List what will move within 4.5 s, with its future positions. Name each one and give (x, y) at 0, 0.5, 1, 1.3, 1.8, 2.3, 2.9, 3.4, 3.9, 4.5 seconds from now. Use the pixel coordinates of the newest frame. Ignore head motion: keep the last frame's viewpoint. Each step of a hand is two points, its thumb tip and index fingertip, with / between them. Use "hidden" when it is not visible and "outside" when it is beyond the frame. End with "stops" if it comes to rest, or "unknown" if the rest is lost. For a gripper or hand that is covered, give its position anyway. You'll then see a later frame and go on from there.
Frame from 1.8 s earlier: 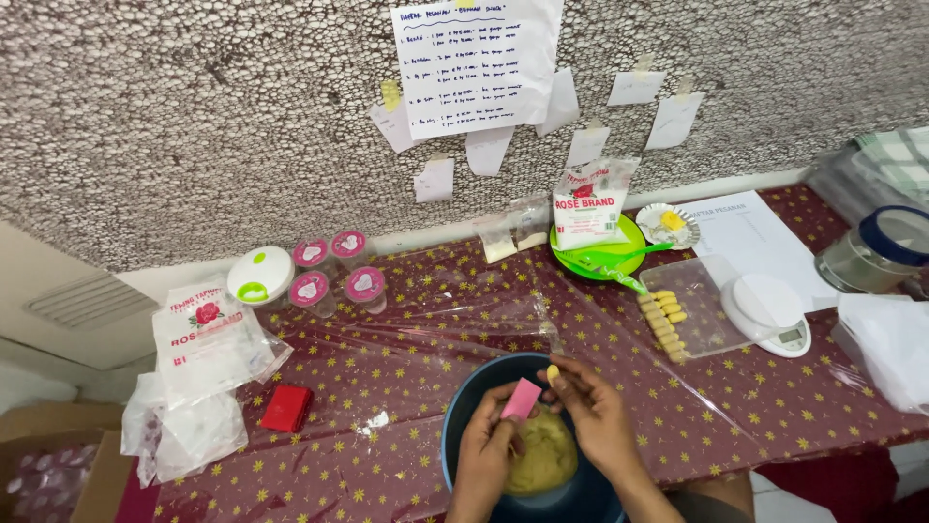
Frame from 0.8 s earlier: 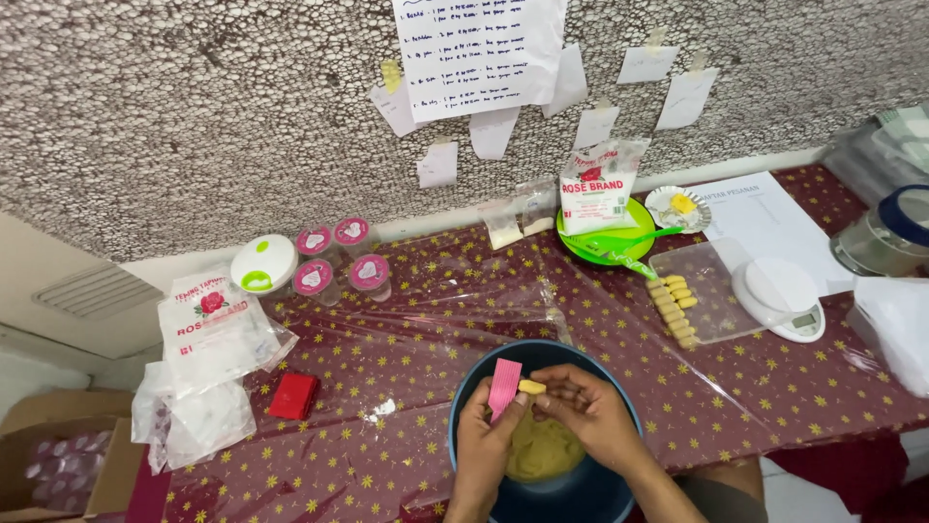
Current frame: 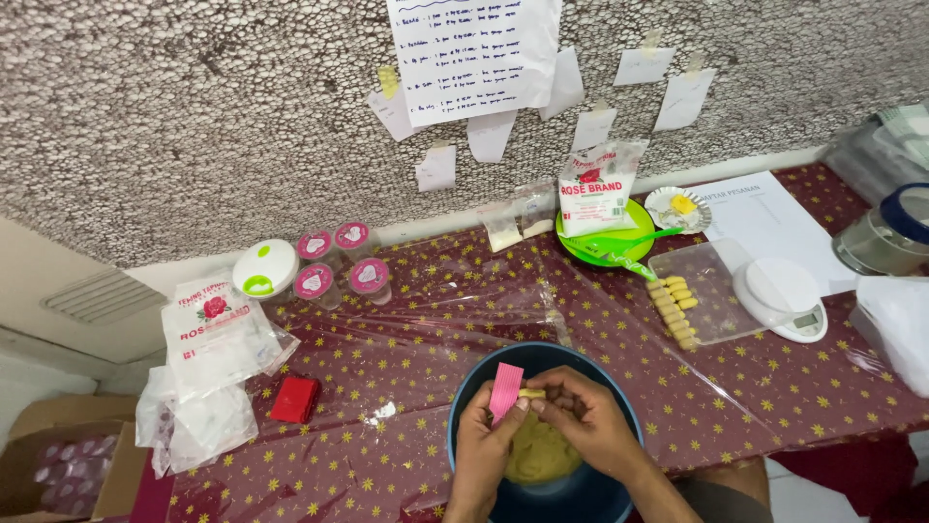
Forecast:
small yellow dough piece: (531, 392) (535, 388) (531, 388) (530, 388) (530, 385) (542, 381) (700, 302) (692, 302) (694, 310) (694, 312)
left hand: (527, 400)/(527, 390) (520, 394)/(526, 392) (516, 391)/(525, 392) (512, 390)/(526, 389) (514, 387)/(529, 401) (521, 393)/(538, 394) (513, 388)/(528, 388) stops
right hand: (532, 404)/(524, 388) (534, 396)/(528, 381) (539, 401)/(529, 378) (540, 401)/(533, 379) (542, 396)/(539, 377) (537, 397)/(537, 373) (697, 313)/(703, 299) (696, 312)/(694, 308) (707, 315)/(693, 311) (711, 311)/(698, 303)

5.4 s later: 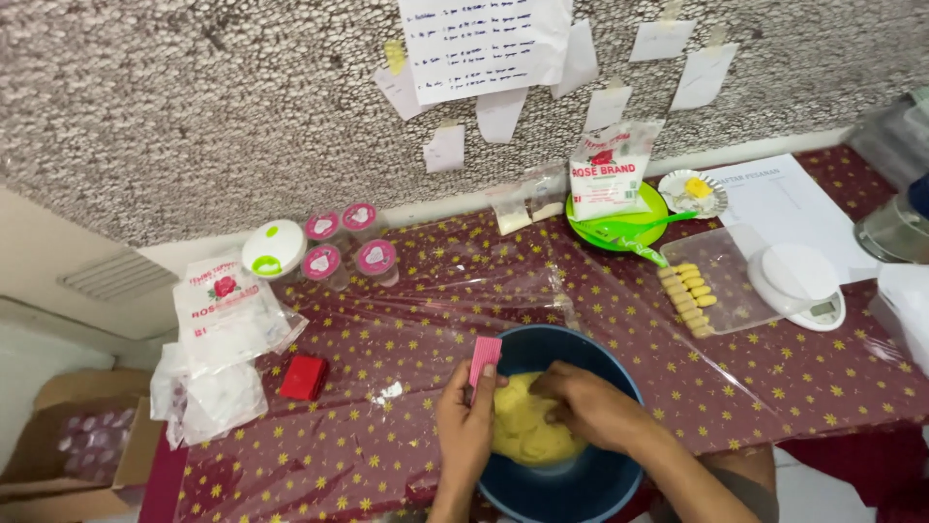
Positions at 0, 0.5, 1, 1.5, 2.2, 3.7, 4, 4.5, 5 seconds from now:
pink ridged shaping paddle: (485, 362) (481, 363) (484, 363) (483, 362) (486, 365) (482, 343) (510, 348) hidden hidden
small yellow dough piece: hidden hidden hidden (541, 398) (542, 398) (502, 390) hidden hidden hidden
left hand: (488, 367)/(503, 381) (485, 369)/(501, 380) (489, 369)/(503, 383) (489, 371)/(503, 385) (491, 374)/(503, 386) (490, 348)/(499, 325) (477, 424)/(494, 360) (552, 391)/(539, 360) (507, 377)/(532, 356)
right hand: (557, 419)/(532, 396) (555, 403)/(537, 400) (550, 405)/(540, 402) (545, 402)/(530, 402) (547, 403)/(536, 404) (515, 402)/(504, 398) (478, 445)/(450, 405) (521, 506)/(461, 410) (549, 382)/(540, 339)

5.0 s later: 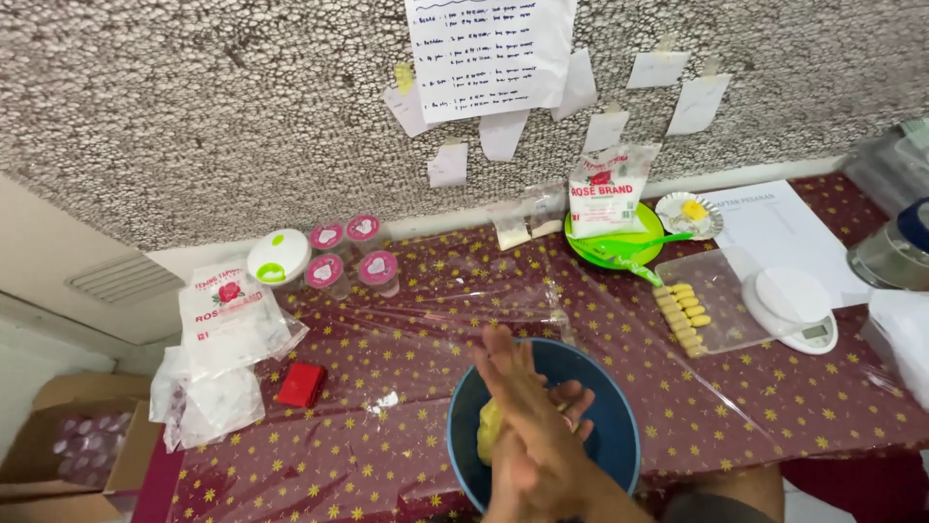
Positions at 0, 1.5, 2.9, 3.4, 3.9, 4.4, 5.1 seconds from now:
pink ridged shaping paddle: hidden (514, 397) (455, 370) (498, 382) (489, 377) (470, 375) (499, 380)
small yellow dough piece: hidden hidden (509, 413) (531, 394) (540, 392) (503, 381) (535, 401)
left hand: (501, 387)/(527, 368) (504, 407)/(524, 386) (462, 375)/(485, 359) (526, 392)/(533, 387) (529, 395)/(526, 394) (495, 376)/(506, 365) (521, 386)/(536, 377)
right hand: (542, 393)/(534, 350) (508, 499)/(468, 402) (509, 425)/(501, 402) (538, 398)/(526, 385) (544, 388)/(543, 402) (528, 411)/(529, 410) (530, 406)/(528, 398)

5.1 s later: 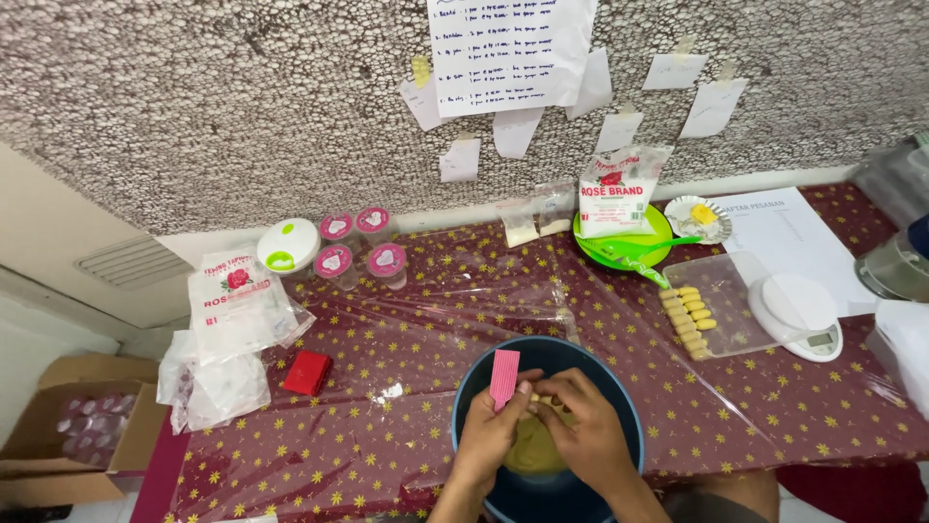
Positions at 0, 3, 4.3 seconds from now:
left hand: (526, 382)/(541, 374) (473, 396)/(503, 382) (484, 429)/(507, 376)
right hand: (534, 402)/(533, 394) (492, 488)/(442, 403) (475, 521)/(452, 426)

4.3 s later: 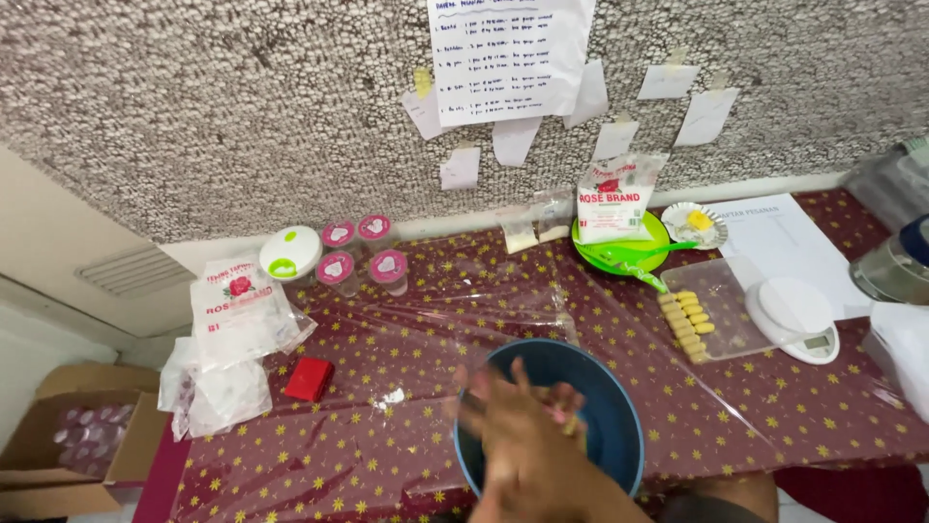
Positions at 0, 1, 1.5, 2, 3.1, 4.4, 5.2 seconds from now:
pink ridged shaping paddle: hidden (517, 403) (489, 400) (541, 423) (525, 361) (543, 376) (544, 377)
left hand: (489, 427)/(512, 374) (485, 412)/(513, 378) (503, 412)/(498, 383) (511, 473)/(525, 454) (517, 385)/(532, 375) (529, 385)/(544, 375) (530, 384)/(541, 387)
right hand: (480, 520)/(457, 424) (480, 493)/(430, 421) (492, 501)/(430, 445) (479, 466)/(438, 406) (545, 379)/(531, 360) (536, 389)/(539, 347) (537, 396)/(540, 356)

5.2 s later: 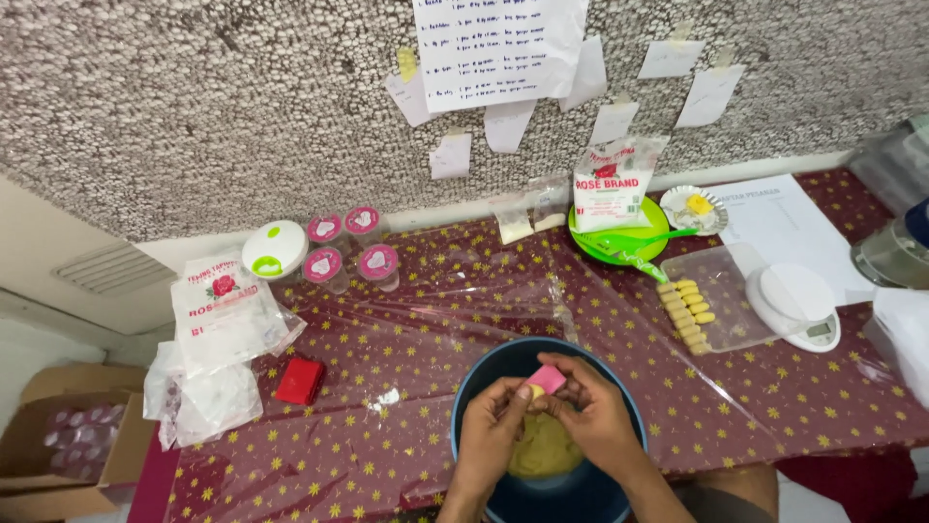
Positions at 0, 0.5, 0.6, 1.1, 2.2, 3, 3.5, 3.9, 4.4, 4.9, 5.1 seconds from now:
right hand: (536, 404)/(539, 361) (544, 391)/(547, 362) (542, 388)/(546, 362) (541, 386)/(545, 369) (542, 397)/(540, 361) (545, 388)/(546, 368) (544, 389)/(547, 372) (542, 392)/(538, 370) (543, 399)/(541, 363) (542, 396)/(542, 361) (544, 391)/(542, 371)

